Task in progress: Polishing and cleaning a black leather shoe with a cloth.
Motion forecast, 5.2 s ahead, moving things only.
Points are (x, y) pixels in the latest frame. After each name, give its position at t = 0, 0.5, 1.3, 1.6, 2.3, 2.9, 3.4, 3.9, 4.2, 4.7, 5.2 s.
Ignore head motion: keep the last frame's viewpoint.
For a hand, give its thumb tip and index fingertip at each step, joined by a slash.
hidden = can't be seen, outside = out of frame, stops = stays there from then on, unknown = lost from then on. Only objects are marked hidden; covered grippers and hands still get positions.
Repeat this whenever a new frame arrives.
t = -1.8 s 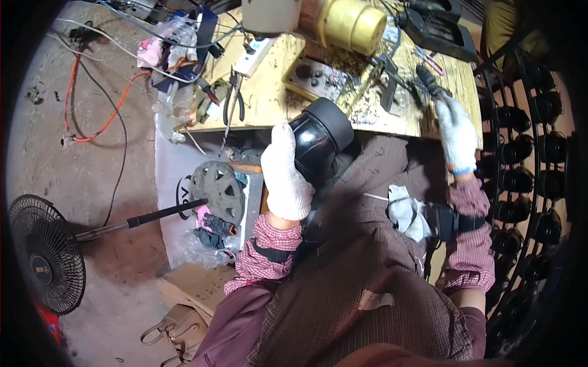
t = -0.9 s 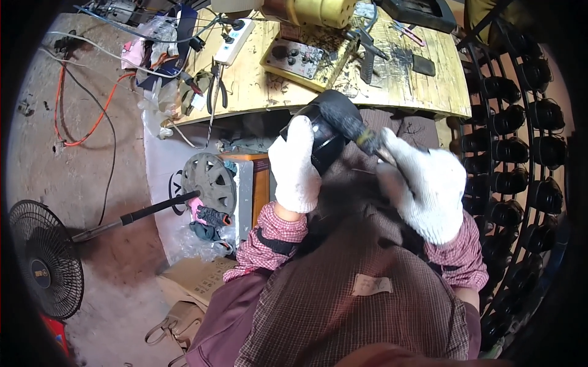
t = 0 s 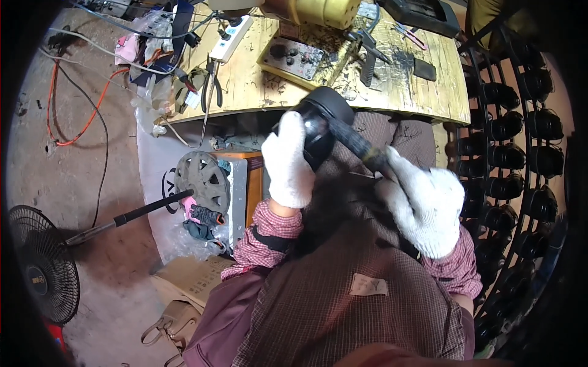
black leather lace-up shoe: (319, 128) (320, 126) (285, 112) (269, 81) (331, 143) (337, 149) (337, 155) (328, 155) (309, 126) (277, 96) (321, 132)
cloth-wrapped polishing stick: (363, 151) (359, 143) (418, 65) (398, 74) (398, 74) (398, 74) (398, 74) (398, 74) (398, 74) (406, 67) (355, 161)
small flat black pad: (424, 70) (424, 70) hidden hidden hidden hidden hidden (336, 125) (447, 73) (435, 73) (422, 74)
left hand: (289, 116)/(314, 118) (312, 125)/(310, 114) (228, 81)/(257, 70) (213, 57)/(238, 45) (326, 148)/(327, 140) (313, 153)/(317, 135) (322, 153)/(323, 131) (312, 127)/(329, 133) (257, 107)/(293, 106) (219, 88)/(259, 76) (310, 157)/(302, 122)
right hand: (384, 181)/(385, 150) (388, 183)/(396, 145) (423, 87)/(429, 74) (423, 76)/(419, 48) (358, 155)/(361, 136) (379, 168)/(377, 155) (375, 151)/(367, 134) (358, 159)/(356, 144) (444, 92)/(445, 81) (414, 80)/(418, 64) (372, 183)/(379, 144)

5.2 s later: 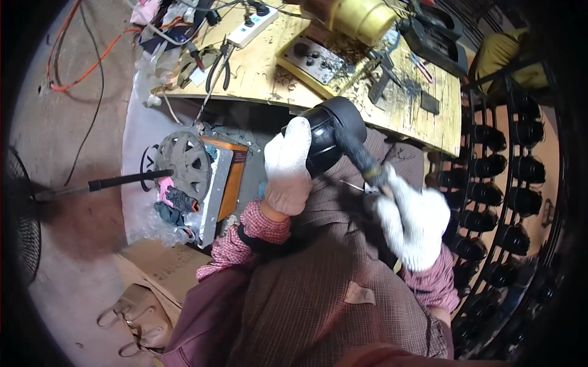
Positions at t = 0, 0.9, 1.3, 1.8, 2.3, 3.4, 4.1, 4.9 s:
black leather lace-up shoe: (328, 135) (327, 126) (322, 123) (319, 126) (287, 81) (303, 138) (286, 77) (295, 81)
cloth-wrapped polishing stick: (366, 165) (356, 161) (372, 162) (350, 127) (416, 93) (408, 101) hidden hidden
left hand: (311, 157)/(312, 121) (317, 131)/(301, 116) (296, 111)/(312, 113) (314, 111)/(298, 96) (238, 35)/(266, 33) (262, 165)/(244, 141) (278, 80)/(317, 77) (255, 67)/(277, 70)
right hand: (372, 190)/(386, 155) (378, 197)/(387, 165) (384, 197)/(394, 161) (385, 173)/(392, 137) (422, 112)/(432, 91) (365, 164)/(340, 162) (413, 200)/(411, 177) (407, 209)/(409, 185)

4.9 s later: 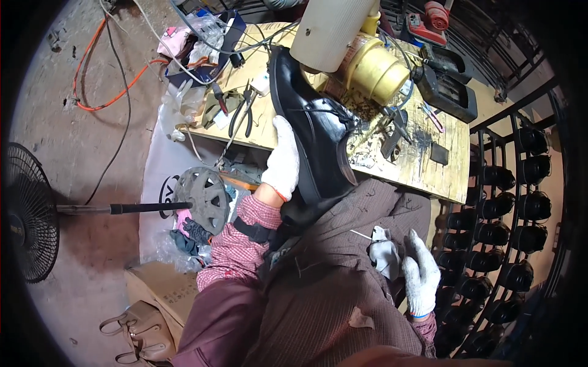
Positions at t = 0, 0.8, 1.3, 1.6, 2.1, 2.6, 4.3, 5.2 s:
black leather lace-up shoe: (312, 133) (253, 142) (518, 245) hidden hidden hidden hidden hidden
black leather lace-up shoe: hidden hidden hidden hidden hidden (306, 168) (325, 201) (317, 151)
light grey cloth: (385, 252) (385, 252) (385, 252) (385, 252) (385, 252) hidden (412, 233) (379, 102)
left hand: (276, 119)/(297, 120) (218, 138)/(260, 128) (379, 188)/(409, 157) (369, 180)/(393, 174) (356, 201)/(383, 188) (279, 162)/(337, 167) (284, 189)/(318, 194) (273, 139)/(304, 132)
right hand: (409, 258)/(413, 236) (380, 259)/(391, 227) (432, 320)/(458, 311) unknown

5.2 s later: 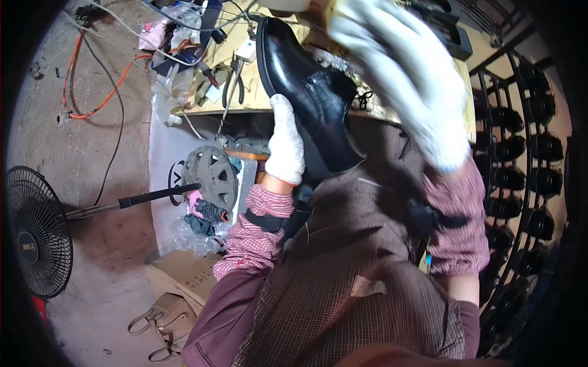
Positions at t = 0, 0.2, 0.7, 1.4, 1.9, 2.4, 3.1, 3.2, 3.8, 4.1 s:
black leather lace-up shoe: (311, 101) (282, 103) (266, 97) (246, 66) (255, 98) (271, 98) (329, 144) (327, 145) (292, 93) (318, 129)
light grey cloth: (354, 28) (367, 156) (368, 187) (403, 188) (370, 169) (385, 182) (405, 193) stops
left hand: (263, 95)/(295, 86) (241, 107)/(271, 87) (217, 102)/(250, 72) (199, 75)/(224, 52) (210, 107)/(239, 84) (223, 104)/(248, 87) (329, 127)/(343, 124) (308, 96)/(329, 94) (224, 37)/(255, 33) (250, 81)/(277, 72)
right hand: (358, 87)/(345, 51) (342, 174)/(330, 165) (369, 189)/(361, 183) (434, 186)/(451, 146) (365, 195)/(363, 166) (352, 210)/(351, 174) (352, 143)/(323, 60) (349, 78)/(338, 5) (435, 148)/(442, 117) (413, 100)/(426, 76)

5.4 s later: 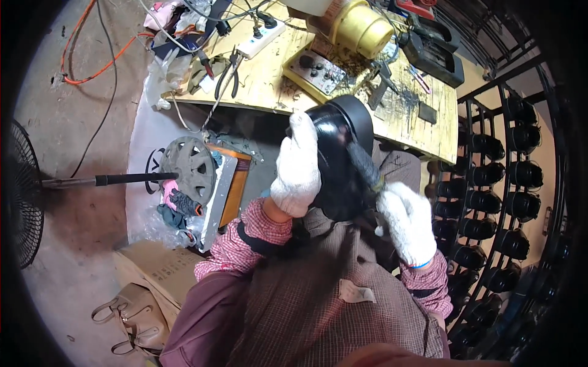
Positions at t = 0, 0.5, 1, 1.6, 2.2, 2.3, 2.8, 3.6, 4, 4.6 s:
black leather lace-up shoe: (340, 156) (346, 162) (348, 158) (340, 141) (327, 151) (317, 147) (314, 152) (312, 154) (312, 149) (302, 117)
cloth-wrapped polishing stick: (367, 170) (367, 149) (378, 171) (354, 166) (358, 133) (350, 173) (345, 174) (349, 186) (363, 203) (403, 101)
left hand: (314, 149)/(307, 121) (312, 141)/(304, 112) (317, 143)/(318, 117) (293, 134)/(306, 110) (271, 106)/(299, 107) (268, 105)/(293, 102) (264, 108)/(281, 97) (269, 109)/(294, 101) (267, 101)/(290, 96) (253, 68)/(276, 59)
right hand: (376, 194)/(373, 191) (386, 188)/(378, 195) (385, 195)/(381, 196) (361, 189)/(374, 182) (370, 175)/(380, 173) (359, 188)/(368, 186) (358, 216)/(352, 194) (358, 191)/(354, 213) (371, 198)/(367, 220) (404, 124)/(412, 108)

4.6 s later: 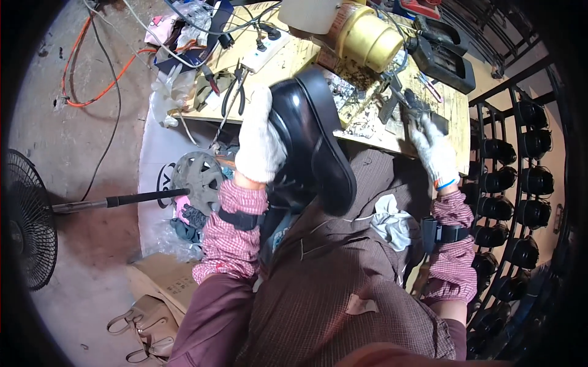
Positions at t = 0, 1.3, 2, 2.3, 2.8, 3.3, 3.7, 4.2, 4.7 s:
black leather lace-up shoe: (311, 139) (303, 111) (311, 142) (322, 171) (328, 165) (355, 180) (300, 134) (292, 110) (325, 137)
cloth-wrapped polishing stick: (413, 110) (401, 125) stops
left hand: (257, 90)/(281, 78) (240, 53)/(260, 48) (271, 106)/(295, 95) (273, 116)/(293, 108) (255, 130)/(290, 118) (322, 198)/(340, 182) (247, 154)/(269, 137) (251, 136)/(262, 134) (229, 167)/(280, 138)
right hand: (415, 136)/(423, 119) (388, 239)/(401, 207) (346, 213)/(337, 178) (361, 213)/(364, 173) (368, 236)/(387, 176) (428, 147)/(433, 126) (437, 188)/(443, 164) (359, 178)/(368, 135) (345, 206)/(332, 186)

